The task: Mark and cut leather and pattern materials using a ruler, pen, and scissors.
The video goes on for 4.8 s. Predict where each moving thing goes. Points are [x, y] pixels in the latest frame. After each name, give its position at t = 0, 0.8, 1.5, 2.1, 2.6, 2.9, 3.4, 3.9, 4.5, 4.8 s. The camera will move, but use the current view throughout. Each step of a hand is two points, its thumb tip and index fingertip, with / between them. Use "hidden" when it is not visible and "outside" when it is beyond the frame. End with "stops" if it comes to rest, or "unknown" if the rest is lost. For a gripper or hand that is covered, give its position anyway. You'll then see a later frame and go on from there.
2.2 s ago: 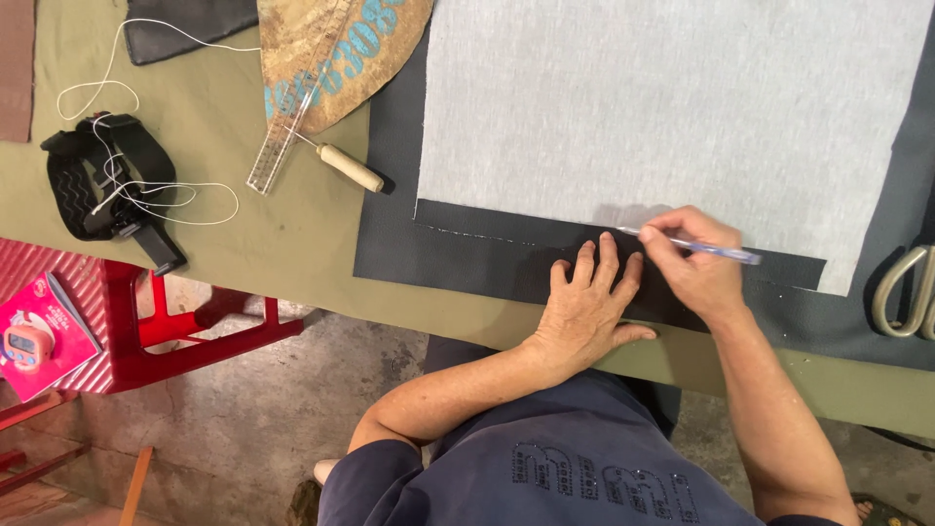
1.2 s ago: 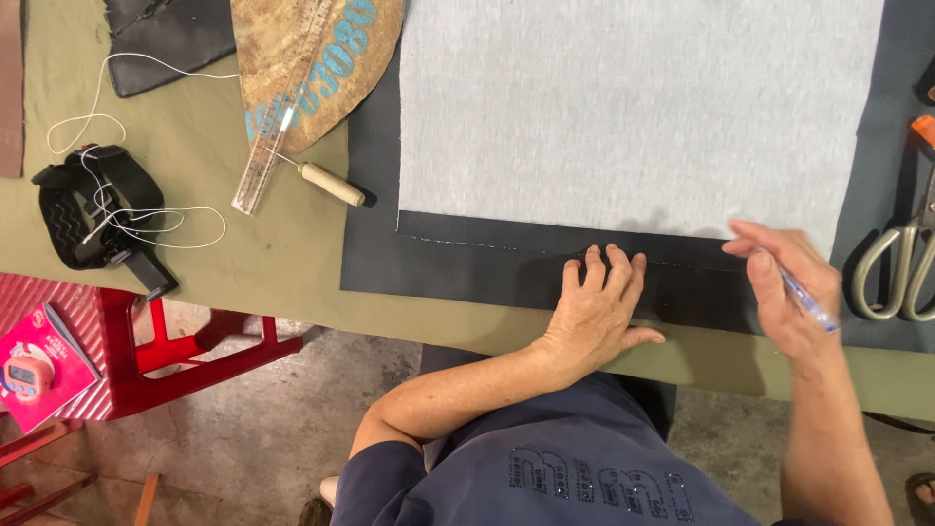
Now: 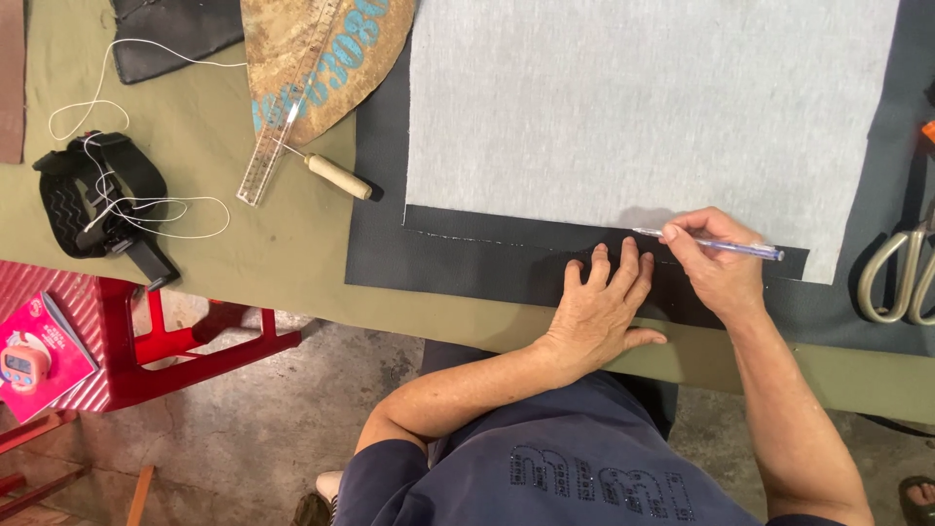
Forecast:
purple ballpoint pen: [710, 243] [787, 253] [834, 287] [847, 285] [750, 244] [737, 244] [739, 244] [741, 247] [776, 254] [771, 252]
left hand: [661, 342]/[648, 259] [669, 339]/[656, 257] [674, 337]/[661, 256] [719, 340]/[708, 254] [712, 350]/[707, 253] [714, 350]/[699, 253] [715, 349]/[700, 251] [714, 350]/[704, 252] [718, 348]/[710, 256] [719, 352]/[711, 257]
right hand: [665, 225]/[669, 225] [736, 227]/[723, 225] [777, 281]/[799, 260] [789, 282]/[805, 253] [704, 236]/[705, 229] [691, 237]/[691, 235] [697, 235]/[698, 236] [701, 238]/[698, 238] [732, 239]/[733, 239] [726, 240]/[727, 238]

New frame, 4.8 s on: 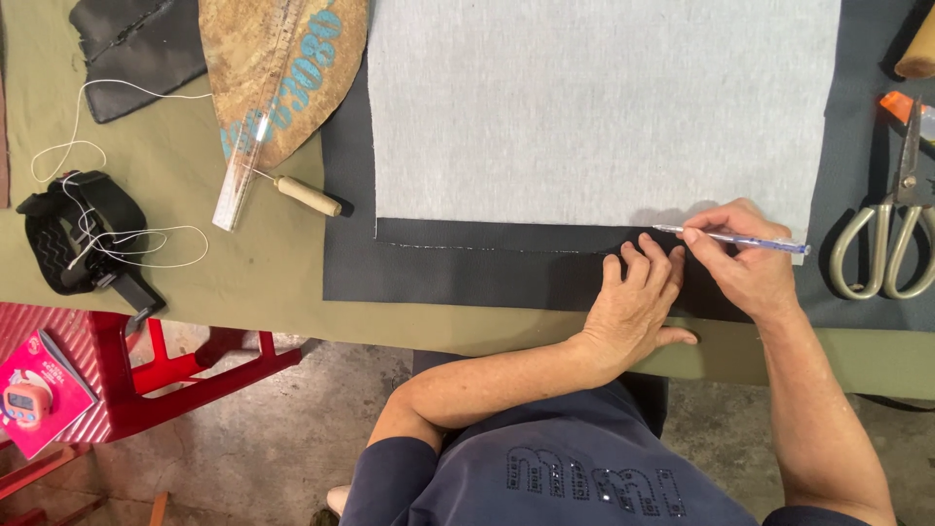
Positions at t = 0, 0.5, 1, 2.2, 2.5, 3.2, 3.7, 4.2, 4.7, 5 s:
purple ballpoint pen: [733, 238] [733, 239] [754, 239] [763, 243] [774, 245] [875, 254] [813, 247] [809, 242] [836, 246] [873, 252]
left hand: [695, 341]/[676, 247] [698, 339]/[676, 247] [697, 342]/[687, 249] [716, 352]/[707, 257] [718, 349]/[710, 257] [728, 343]/[724, 257] [751, 352]/[736, 258] [750, 354]/[749, 260] [752, 356]/[753, 260] [760, 357]/[766, 257]
right hand: [689, 229]/[691, 228] [689, 230]/[689, 232] [708, 228]/[709, 230] [715, 230]/[719, 231] [727, 230]/[733, 233] [820, 228]/[825, 237] [759, 234]/[766, 235] [757, 229]/[761, 234] [780, 230]/[785, 236] [814, 231]/[818, 238]

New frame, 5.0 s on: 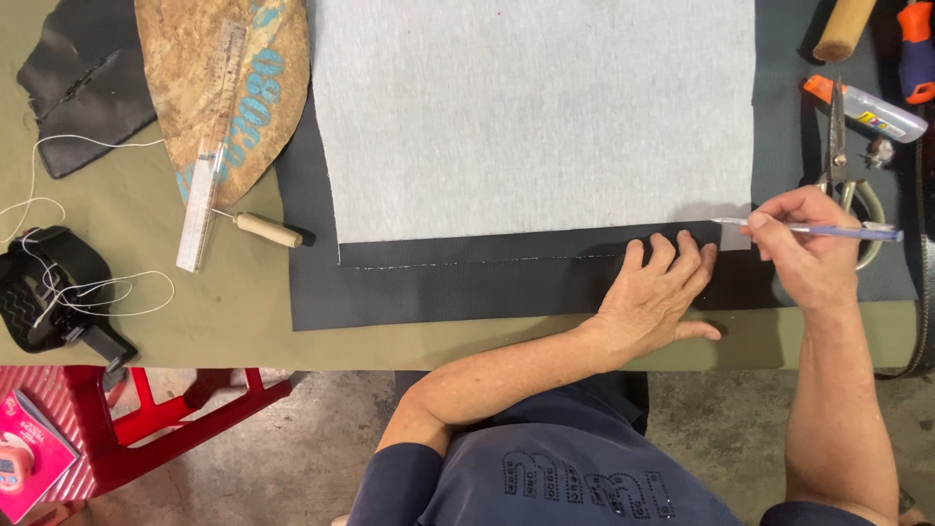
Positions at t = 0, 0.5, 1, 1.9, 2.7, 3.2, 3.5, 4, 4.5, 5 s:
purple ballpoint pen: [809, 228] [803, 224] [782, 245] [796, 218] [781, 224] [790, 226] [869, 265] [697, 328] [720, 311] [754, 251]
black leather strip with pale backing: [530, 247] [530, 247] [530, 247] [530, 247] [530, 247] [530, 247] [530, 247] [527, 290] [565, 327] [529, 277]
left hand: [719, 340]/[711, 243] [715, 312]/[709, 246] [676, 267]/[694, 247] [705, 307]/[706, 252] [712, 313]/[706, 253] [710, 313]/[706, 252] [640, 268]/[646, 222] [590, 310]/[619, 324] [457, 360]/[461, 336] [341, 305]/[344, 302]
right hand: [754, 213]/[759, 219] [747, 212]/[754, 219] [738, 255]/[748, 218] [732, 200]/[735, 214] [724, 208]/[733, 222] [738, 202]/[751, 224] [846, 223]/[803, 248] [684, 328]/[683, 304] [709, 310]/[720, 312] [719, 255]/[724, 257]

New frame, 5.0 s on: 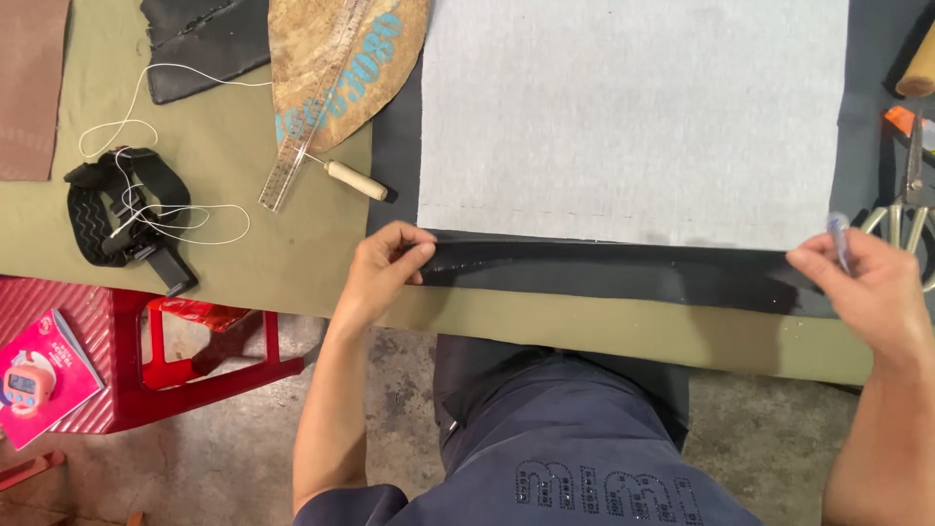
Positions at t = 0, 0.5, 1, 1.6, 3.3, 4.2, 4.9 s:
purple ballpoint pen: [841, 245] [875, 183] [864, 197] [900, 181] outside outside hidden
black leather strip with pale backing: [614, 247] [630, 213] [625, 216] [573, 230] hidden [581, 55] [588, 89]
large metal scissors: [909, 205] [909, 205] [909, 205] [909, 205] [794, 199] [675, 279] [684, 289]
left hand: [428, 248]/[431, 247] [437, 195]/[443, 193] [444, 209]/[445, 189] [405, 215]/[392, 183] unknown
right hand: [796, 253]/[801, 257] [824, 195]/[831, 194] [826, 218]/[821, 202] [896, 201]/[900, 183] [791, 211]/[729, 229] [691, 320]/[628, 303] [679, 327]/[656, 316]

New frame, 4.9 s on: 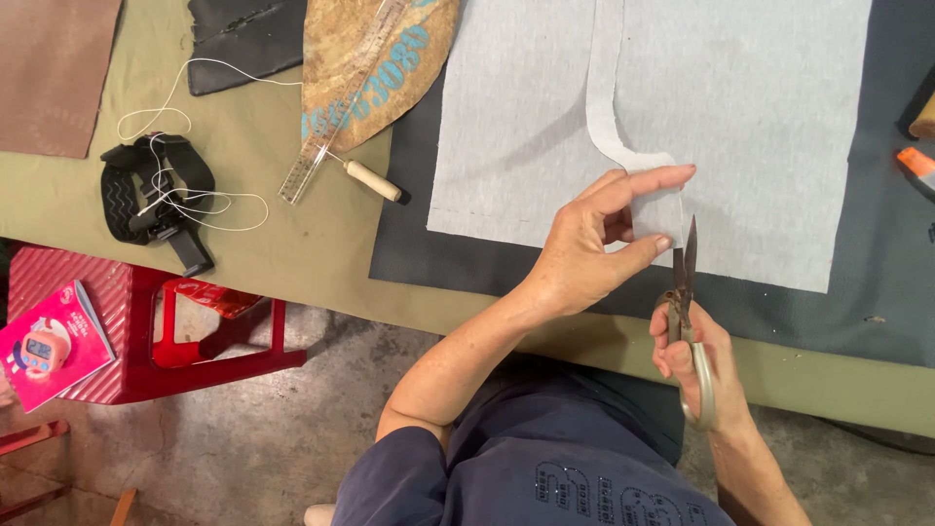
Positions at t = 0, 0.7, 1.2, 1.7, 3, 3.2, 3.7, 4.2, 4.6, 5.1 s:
black leather strip with pale backing: [600, 110] [602, 119] [605, 118] [606, 125] stops
large metal scissors: [682, 310] [685, 310] [687, 312] [691, 314] [696, 309] [697, 307] [698, 305] stops
left hand: [663, 243]/[687, 176] [664, 246]/[686, 177] [666, 247]/[689, 180] [670, 255]/[699, 188] [678, 263]/[700, 184] [676, 263]/[700, 186] [679, 264]/[700, 187] stops
right hand: [674, 346]/[654, 335] [667, 325]/[666, 343] [672, 332]/[672, 353] [676, 335]/[663, 332] [679, 329]/[671, 336] [682, 338]/[666, 330] [681, 327]/[673, 334] [686, 333]/[671, 330] [683, 325]/[668, 331] [682, 326]/[674, 331]

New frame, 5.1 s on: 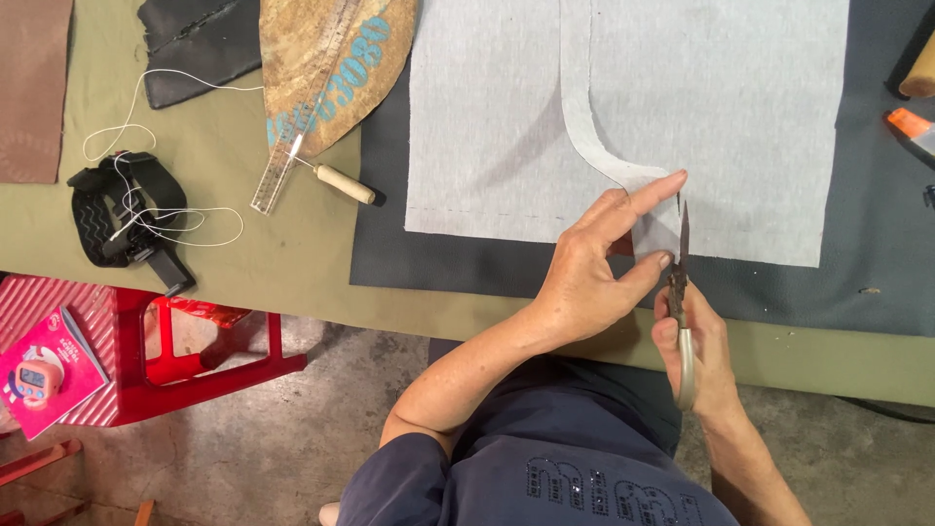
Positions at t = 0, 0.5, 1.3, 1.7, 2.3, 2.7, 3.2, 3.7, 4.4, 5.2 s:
black leather strip with pale backing: [577, 115] [575, 115] [576, 112] [577, 110] [571, 100] [556, 137] [556, 137] [556, 137] [556, 137] [548, 204]
large metal scissors: [679, 292] [677, 289] [680, 289] [683, 292] [701, 305] [681, 319] [872, 311] [892, 237] [818, 274] [818, 274]
left hand: [659, 261]/[677, 180] [657, 263]/[675, 176] [657, 266]/[676, 179] [660, 269]/[679, 181] [602, 233]/[598, 169] [683, 274]/[688, 219] [638, 260]/[663, 233] [615, 251]/[656, 246] [409, 367]/[411, 343] [510, 225]/[486, 181]
right hand: [665, 319]/[660, 321] [661, 314]/[656, 316] [666, 318]/[651, 308] [671, 314]/[659, 324] [762, 328]/[649, 336] [760, 356]/[627, 351] [827, 306]/[838, 312] [856, 252]/[892, 261] [724, 235]/[743, 215] [548, 283]/[554, 265]

